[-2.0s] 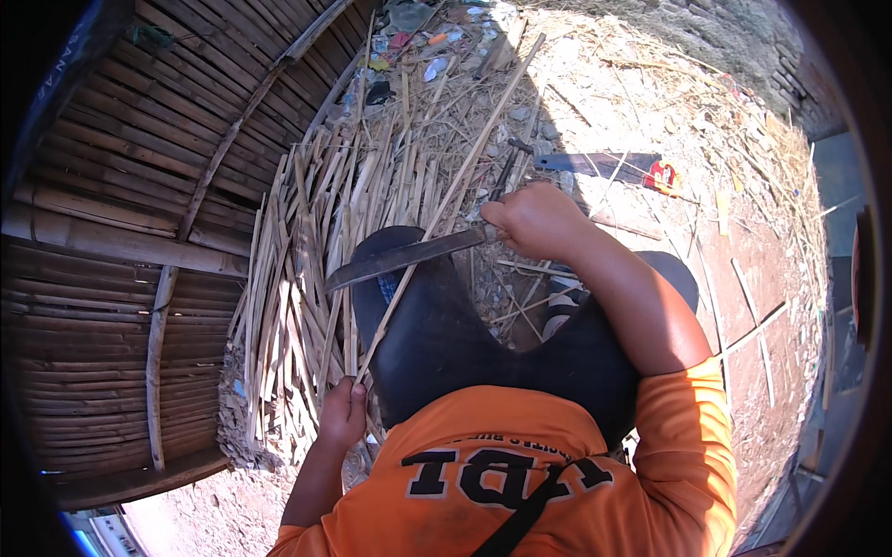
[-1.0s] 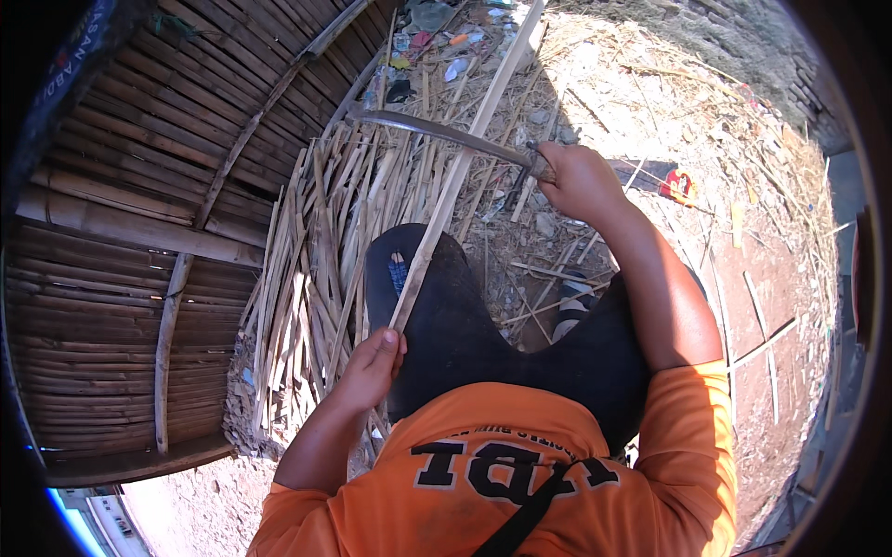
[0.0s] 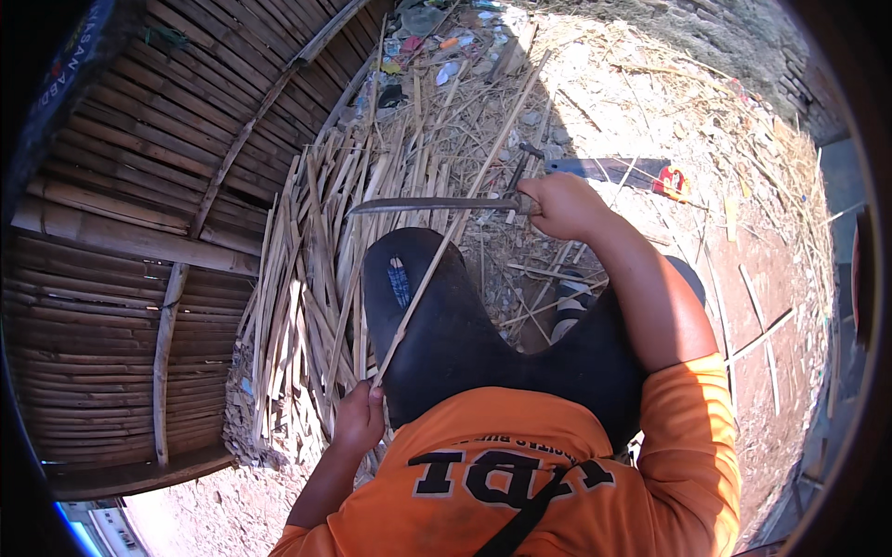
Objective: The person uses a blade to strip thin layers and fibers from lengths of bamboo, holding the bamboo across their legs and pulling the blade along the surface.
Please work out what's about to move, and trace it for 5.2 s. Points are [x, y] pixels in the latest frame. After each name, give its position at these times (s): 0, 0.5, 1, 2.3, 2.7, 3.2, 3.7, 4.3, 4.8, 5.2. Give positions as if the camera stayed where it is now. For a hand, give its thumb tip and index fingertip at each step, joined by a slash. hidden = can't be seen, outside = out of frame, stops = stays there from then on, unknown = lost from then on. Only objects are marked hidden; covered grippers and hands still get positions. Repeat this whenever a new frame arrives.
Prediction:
machete with wooden handle: [457, 203] [443, 196] [473, 187] [462, 175] [459, 187] [444, 239] [451, 189] [467, 154] [456, 226] [457, 234]
left hand: [377, 389]/[375, 397] [375, 389]/[368, 392] [374, 383]/[368, 384] [362, 377]/[356, 388] [357, 382]/[357, 393] [360, 374]/[357, 380] [372, 372]/[357, 380] [379, 376]/[365, 391] [372, 381]/[361, 396] [367, 380]/[359, 395]
right hand: [534, 213]/[532, 198] [531, 209]/[526, 190] [540, 203]/[542, 191] [537, 197]/[531, 179] [535, 202]/[529, 182] [523, 218]/[520, 204] [526, 211]/[521, 201] [544, 197]/[538, 180] [536, 206]/[533, 190] [538, 208]/[535, 191]

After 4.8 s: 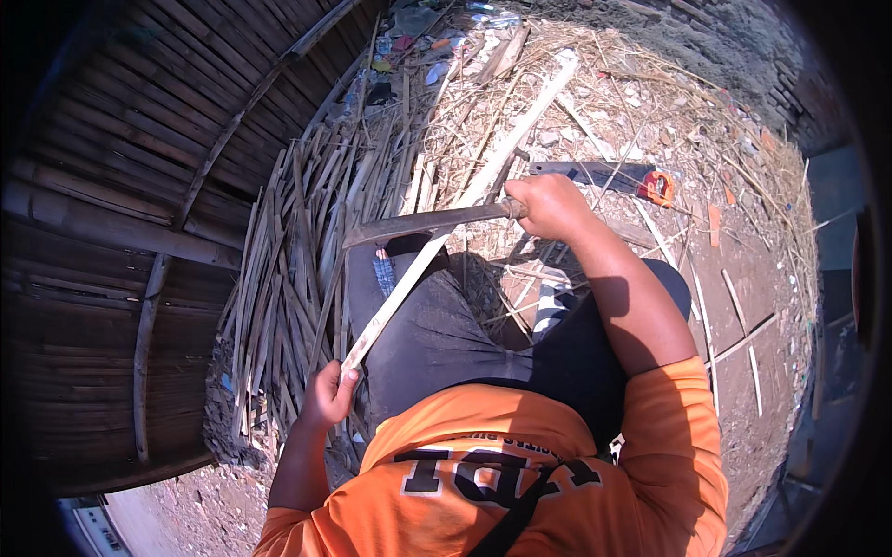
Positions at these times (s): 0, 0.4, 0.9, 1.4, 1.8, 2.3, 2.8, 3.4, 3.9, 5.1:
machete with wooden handle: [446, 217] [446, 225] [477, 158] [531, 94] [516, 113] [515, 98] [486, 115] [443, 235] [545, 101] [452, 207]
thin pale bamboo strip: [463, 209] [460, 207] [445, 204] [458, 205] [459, 218] [445, 208] [457, 199] [471, 209] [475, 196] [471, 208]
left hand: [356, 370]/[344, 386] [351, 369]/[343, 384] [348, 372]/[338, 380] [351, 376]/[341, 385] [352, 374]/[344, 383] [345, 370]/[346, 393] [347, 365]/[347, 384] [354, 368]/[346, 374] stops
right hand: [527, 200]/[523, 185] [528, 202]/[526, 186] [541, 190]/[542, 178] [558, 161]/[564, 145] [562, 169]/[563, 152] [545, 160]/[550, 149] [549, 169]/[550, 159] [535, 213]/[528, 199] [581, 181]/[580, 168] [529, 213]/[526, 196]

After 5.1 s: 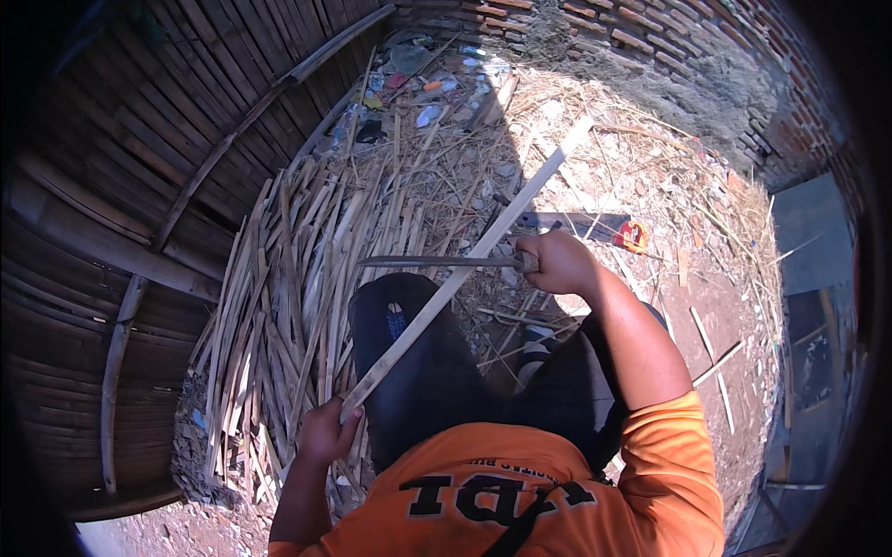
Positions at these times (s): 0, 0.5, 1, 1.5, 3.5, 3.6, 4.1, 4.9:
machete with wooden handle: [457, 262] [530, 177] [526, 169] [508, 183] [544, 158] [440, 271] [467, 290] [440, 295]
right hand: [531, 270]/[529, 254] [556, 245]/[557, 225] [554, 239]/[558, 223] [549, 242]/[550, 228] [570, 218]/[571, 207] [532, 258]/[527, 240] [540, 275]/[533, 257] [525, 267]/[516, 250]

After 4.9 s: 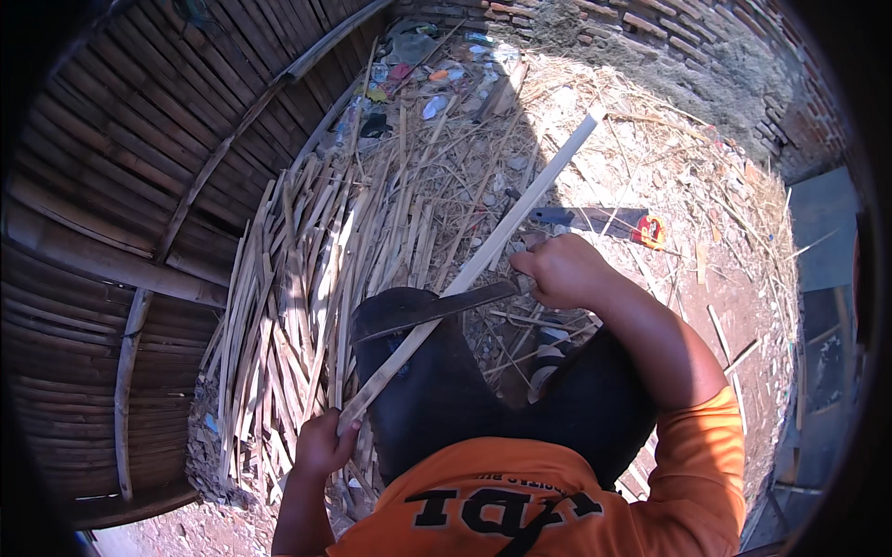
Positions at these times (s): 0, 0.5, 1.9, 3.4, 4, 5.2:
machete with wooden handle: [449, 305] [473, 241] [653, 171] [630, 167] [628, 162] [605, 144]
wide tan bamboo slat: hidden hidden hidden [347, 260] [314, 252] [209, 197]
left hand: [357, 422]/[341, 428] [360, 418]/[344, 425] [345, 335]/[327, 323] [345, 278]/[334, 271] [313, 268]/[306, 265] [215, 211]/[215, 204]
right hand: [540, 275]/[530, 257] [548, 268]/[539, 244] [639, 215]/[645, 217] [625, 222]/[633, 221] [623, 218]/[629, 217] [599, 205]/[607, 207]

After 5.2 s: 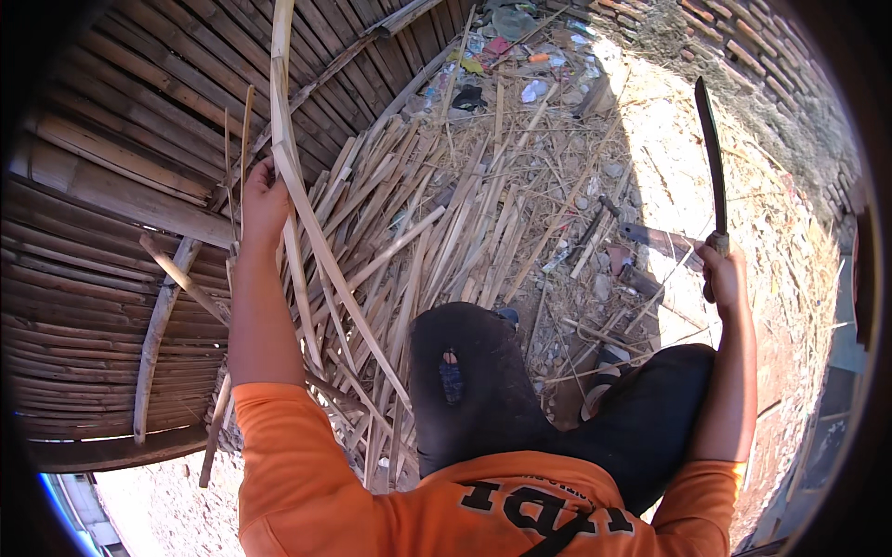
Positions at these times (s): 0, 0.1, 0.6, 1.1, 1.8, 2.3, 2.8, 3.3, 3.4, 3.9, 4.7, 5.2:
machete with wooden handle: [718, 188] [713, 191] [722, 201] [720, 203] [792, 183] hidden hidden hidden hidden hidden hidden hidden
wide tan bamboo slat: [283, 153] [303, 148] [244, 47] outside outside [637, 10] [648, 19] [655, 23] [651, 22] [640, 18] hidden hidden
left hand: [288, 171]/[289, 162] [302, 162]/[302, 156] outside outside [591, 28]/[590, 27] [653, 79]/[645, 73] [663, 92]/[652, 81] [670, 92]/[657, 81] [667, 90]/[656, 81] [654, 83]/[629, 61] unknown
right hand: [700, 247]/[706, 251] [696, 247]/[703, 253] [706, 261]/[712, 267] [707, 265]/[712, 268] [766, 245]/[766, 252] unknown

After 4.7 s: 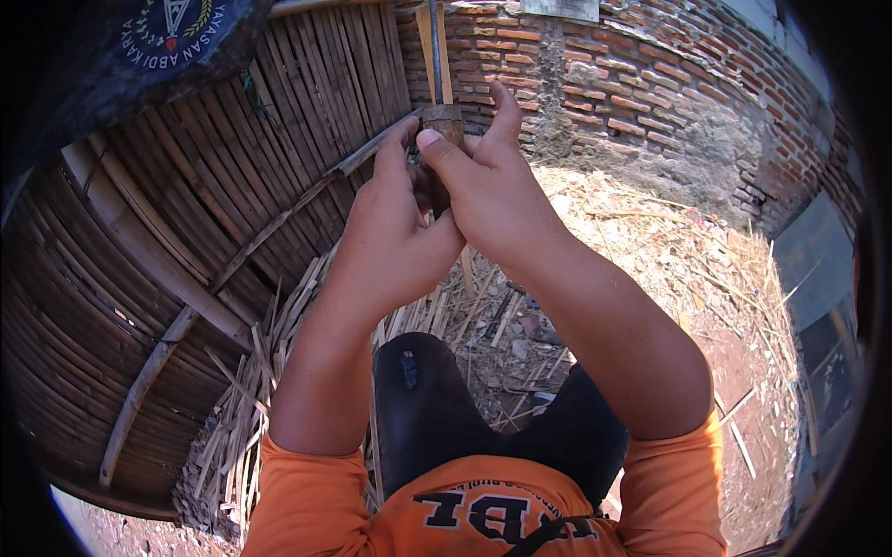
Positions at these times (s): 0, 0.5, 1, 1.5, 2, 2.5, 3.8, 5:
machete with wooden handle: [438, 77] [387, 85] [333, 104] [349, 120] [363, 113] [356, 126] hidden [169, 173]
wide tan bamboo slat: [440, 95] [459, 145] [471, 127] [468, 133] [464, 133] [456, 137] [372, 183] [342, 157]
left hand: [464, 202]/[407, 130] [388, 151]/[349, 136] [365, 121]/[321, 104] [367, 145]/[332, 129] [360, 168]/[330, 153] [350, 184]/[315, 167] [168, 210]/[170, 227] [185, 227]/[153, 222]
right hand: [429, 135]/[494, 104] [457, 171]/[480, 133] [461, 118]/[470, 105] [461, 134]/[468, 128] [460, 144]/[466, 137] [453, 152]/[466, 137] [561, 366]/[560, 359] [496, 317]/[505, 316]

